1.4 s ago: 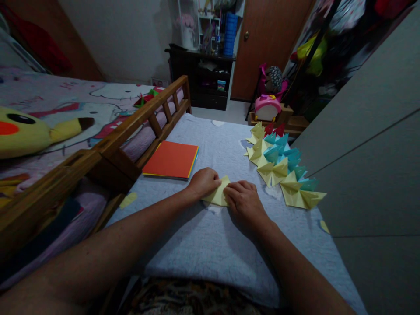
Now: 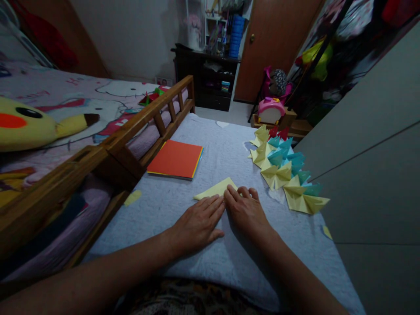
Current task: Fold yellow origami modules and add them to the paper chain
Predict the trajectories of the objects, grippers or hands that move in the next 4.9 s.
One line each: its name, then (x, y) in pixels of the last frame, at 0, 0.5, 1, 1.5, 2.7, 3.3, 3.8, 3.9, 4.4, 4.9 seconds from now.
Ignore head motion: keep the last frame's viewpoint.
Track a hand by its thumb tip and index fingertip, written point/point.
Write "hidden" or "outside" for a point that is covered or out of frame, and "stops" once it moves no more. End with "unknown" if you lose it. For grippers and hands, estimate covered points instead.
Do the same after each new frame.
yellow origami paper sheet: (223, 190) (222, 193) (220, 193) (223, 191) (227, 196) (228, 195) (227, 196) (227, 198) stops
left hand: (222, 232)/(227, 204) (207, 231)/(206, 203) (196, 214)/(199, 203) (222, 227)/(226, 208) (219, 224)/(225, 209) (211, 207)/(212, 188) (207, 207)/(213, 209) (208, 208)/(213, 210) (210, 218)/(212, 225) (205, 220)/(219, 213)
right hand: (230, 202)/(225, 197) (229, 203)/(225, 199) (229, 204)/(224, 199) (232, 210)/(222, 202) (259, 235)/(258, 213) (246, 209)/(245, 190) (251, 205)/(245, 204) (247, 208)/(240, 206) (243, 208)/(230, 198) (241, 221)/(229, 211)

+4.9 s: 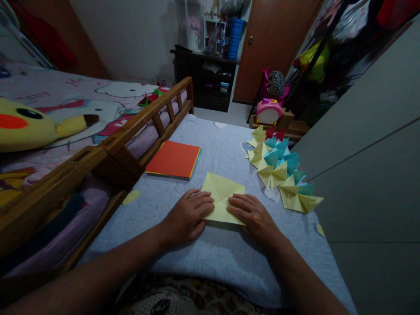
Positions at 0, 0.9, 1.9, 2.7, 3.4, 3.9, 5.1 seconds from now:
right hand: (237, 220)/(225, 210) (243, 198)/(242, 201) (241, 195)/(241, 194) (242, 193)/(241, 193) stops

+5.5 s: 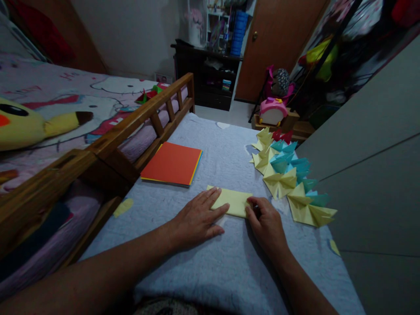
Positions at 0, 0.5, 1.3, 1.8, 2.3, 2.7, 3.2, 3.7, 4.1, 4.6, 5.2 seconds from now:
left hand: (221, 231)/(228, 206) (220, 234)/(228, 207) (218, 232)/(228, 207) (220, 233)/(229, 206) (211, 233)/(224, 211) (198, 227)/(207, 211) (198, 225)/(204, 212) (195, 222)/(203, 211) (206, 212)/(210, 189) (208, 206)/(218, 190) (207, 212)/(215, 210)
right hand: (249, 206)/(246, 202) (250, 209)/(243, 203) (250, 208)/(243, 206) (240, 213)/(235, 209) (240, 223)/(226, 210) (235, 224)/(216, 211) (255, 229)/(237, 216) (274, 235)/(253, 218) (246, 212)/(246, 190) (238, 207)/(234, 189) (249, 209)/(242, 214)

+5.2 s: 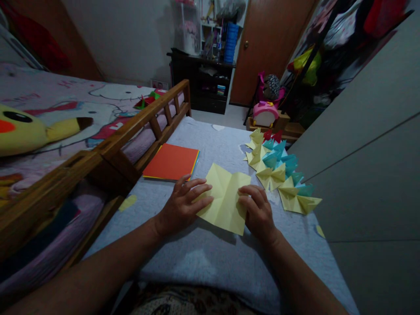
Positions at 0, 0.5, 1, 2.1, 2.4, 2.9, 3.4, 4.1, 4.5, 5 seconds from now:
yellow origami paper sheet: (224, 199) (221, 207) (221, 202) (222, 197) stops
left hand: (205, 203)/(212, 201) (208, 211)/(207, 215) unknown
right hand: (242, 199)/(236, 203) (243, 216)/(231, 210) (239, 224)/(226, 217) (240, 198)/(237, 189) (239, 199)/(234, 196) stops

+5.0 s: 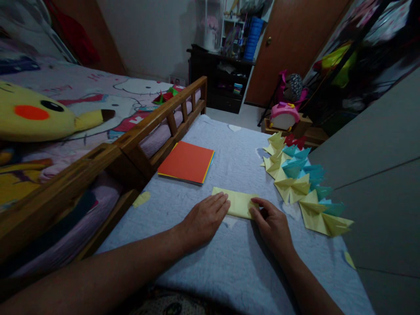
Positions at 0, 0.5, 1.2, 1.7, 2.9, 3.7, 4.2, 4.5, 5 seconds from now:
left hand: (221, 213)/(230, 204) (221, 214)/(230, 204) (219, 213)/(229, 203) (218, 214)/(231, 205) (215, 213)/(230, 206) (221, 220)/(230, 206) (215, 242)/(228, 214) (206, 232)/(215, 213) (204, 221)/(210, 213)
right hand: (252, 207)/(250, 202) (252, 211)/(244, 207) (252, 211)/(244, 206) (256, 213)/(248, 206) (254, 213)/(248, 206) (250, 214)/(247, 212) (236, 210)/(243, 210) (223, 210)/(239, 206) (241, 213)/(240, 190)

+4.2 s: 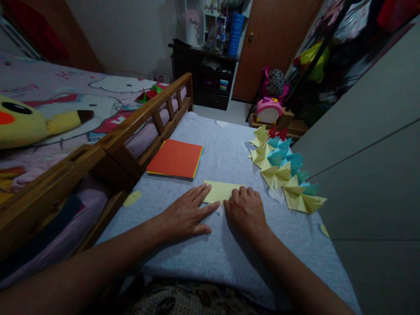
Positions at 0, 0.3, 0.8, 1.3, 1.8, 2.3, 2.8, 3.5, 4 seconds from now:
yellow origami paper sheet: (222, 192) (221, 193) (222, 193) (224, 193) (222, 193) (232, 190) (235, 190) (226, 192) (226, 195)
left hand: (209, 231)/(219, 204) (200, 223)/(207, 205) (196, 213)/(202, 205) (196, 213)/(201, 205) (197, 208)/(201, 197) (211, 197)/(212, 167) (218, 192)/(220, 191) (219, 196)/(220, 200) (215, 197)/(217, 201)
right hand: (227, 200)/(233, 200) (214, 201)/(230, 196) (232, 203)/(230, 181) (251, 205)/(248, 182) (241, 197)/(243, 179) (255, 188)/(252, 189) (263, 190)/(261, 191) (245, 205)/(238, 203) (238, 206)/(233, 206)

